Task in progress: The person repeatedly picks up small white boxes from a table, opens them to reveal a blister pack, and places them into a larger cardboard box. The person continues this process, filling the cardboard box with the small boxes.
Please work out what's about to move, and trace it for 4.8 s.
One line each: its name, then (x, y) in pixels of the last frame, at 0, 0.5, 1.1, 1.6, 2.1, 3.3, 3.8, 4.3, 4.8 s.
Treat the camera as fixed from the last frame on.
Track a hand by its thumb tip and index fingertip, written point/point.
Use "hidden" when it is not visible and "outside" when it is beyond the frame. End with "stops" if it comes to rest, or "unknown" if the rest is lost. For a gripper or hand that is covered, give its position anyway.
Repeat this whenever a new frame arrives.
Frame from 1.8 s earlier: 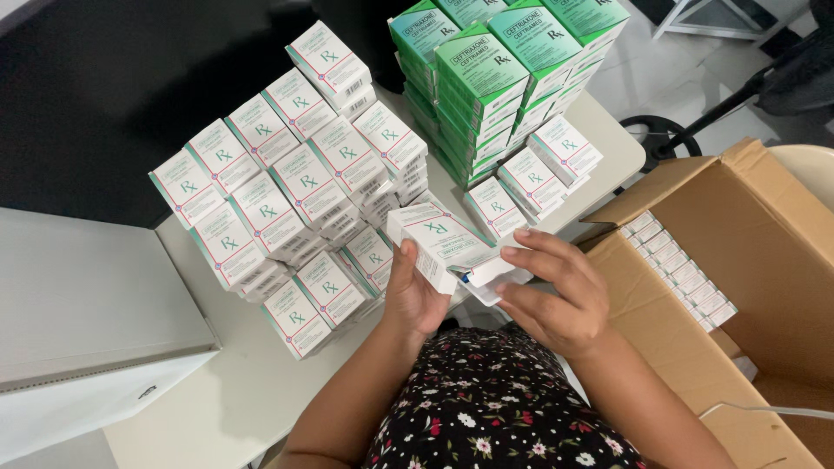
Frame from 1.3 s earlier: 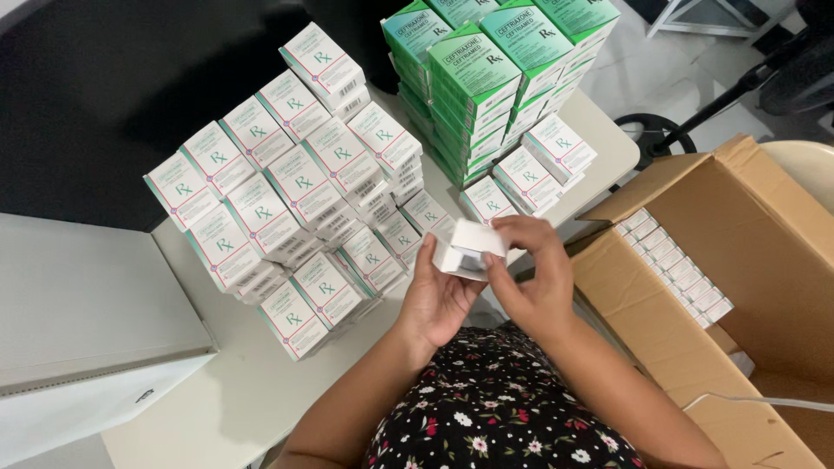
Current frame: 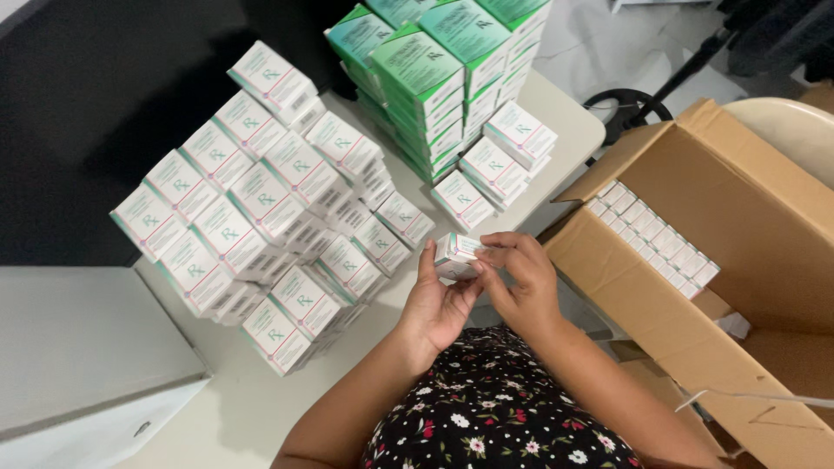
small white Rx medicine box: (457, 257) (525, 242) (731, 249) (673, 338) (677, 310) (715, 304) (721, 292) stops
left hand: (426, 246)/(464, 251) (500, 219)/(535, 231) (613, 218)/(613, 215) (605, 234)/(602, 232) (570, 265)/(564, 265) (540, 252)/(539, 249) (533, 245)/(536, 239) (440, 274)/(441, 267) (386, 291)/(390, 287)
right hand: (475, 266)/(481, 257) (560, 255)/(562, 233) (779, 258)/(808, 233) (686, 326)/(704, 335) (692, 292)/(710, 297) (756, 287)/(773, 291) (797, 243)/outside (521, 190)/(521, 192) (457, 234)/(465, 204)

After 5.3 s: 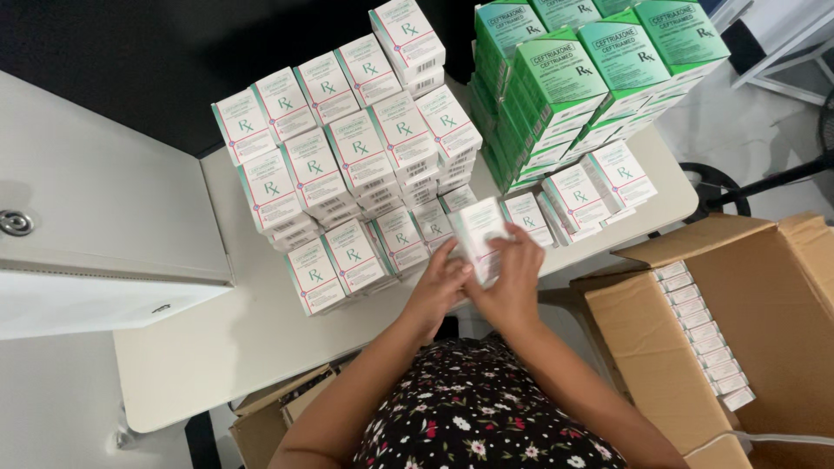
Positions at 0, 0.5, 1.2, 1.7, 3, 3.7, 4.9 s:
small white Rx medicine box: (481, 237) (468, 254) (458, 277) (465, 268) (463, 264) (469, 274) (475, 273)
left hand: (468, 267)/(456, 241) (465, 302)/(434, 231) (439, 285)/(454, 237) (456, 287)/(460, 235) (445, 284)/(449, 229) (474, 301)/(462, 240) (482, 287)/(468, 236)
right hand: (470, 276)/(494, 243) (469, 258)/(479, 216) (495, 273)/(495, 239) (503, 277)/(494, 249) (515, 262)/(525, 271) (480, 282)/(480, 245) (503, 272)/(509, 238)

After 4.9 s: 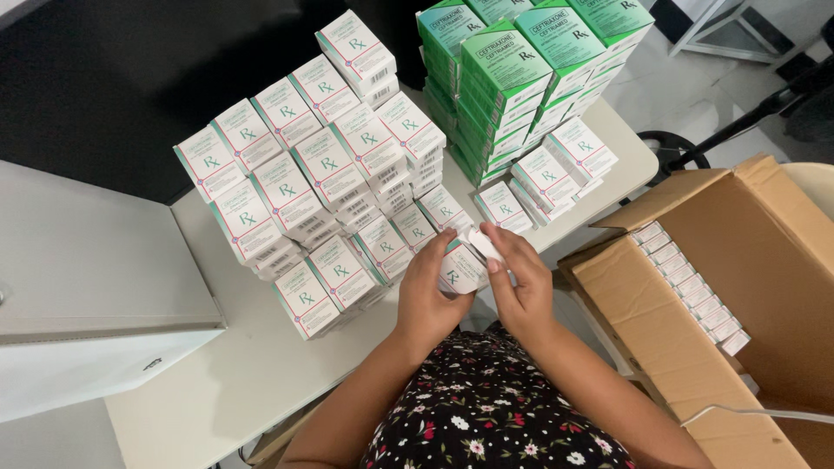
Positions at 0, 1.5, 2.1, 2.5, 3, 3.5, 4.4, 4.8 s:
small white Rx medicine box: (464, 264) (772, 372) (685, 369) (688, 362) (680, 343) hidden hidden hidden
small white Rx medicine box: (503, 208) (503, 208) (503, 208) (503, 208) (503, 208) (503, 208) (431, 223) (441, 251)
left hand: (475, 278)/(450, 230) (650, 313)/(662, 275) (664, 332)/(663, 303) (661, 329)/(661, 300) (622, 304)/(620, 277) (517, 273)/(505, 253) (459, 249)/(390, 195) (432, 276)/(415, 223)
right hand: (491, 259)/(490, 224) (755, 371)/(783, 372) (676, 355)/(693, 369) (689, 351)/(696, 355) (720, 311)/(728, 313) (619, 213)/(627, 200) (456, 268)/(462, 229) (449, 251)/(437, 223)

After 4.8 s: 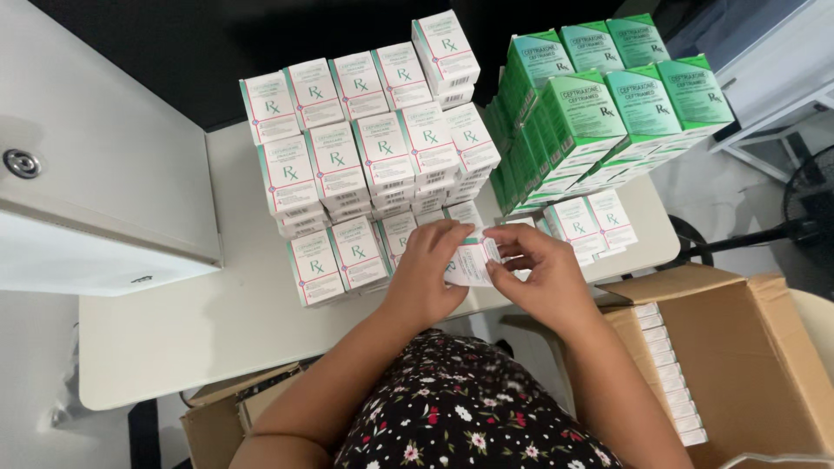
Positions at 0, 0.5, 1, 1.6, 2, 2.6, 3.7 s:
small white Rx medicine box: (470, 262) (462, 263) (464, 251) (458, 252) (467, 256) (463, 259) (521, 269)
left hand: (462, 282)/(469, 226) (450, 280)/(460, 229) (439, 257)/(467, 219) (434, 267)/(452, 215) (456, 274)/(466, 218) (467, 286)/(467, 221) (532, 292)/(553, 238)
right hand: (490, 265)/(487, 234) (510, 252)/(516, 236) (467, 264)/(470, 256) (504, 256)/(502, 254) (488, 257)/(485, 241) (495, 264)/(484, 239) (548, 277)/(578, 240)

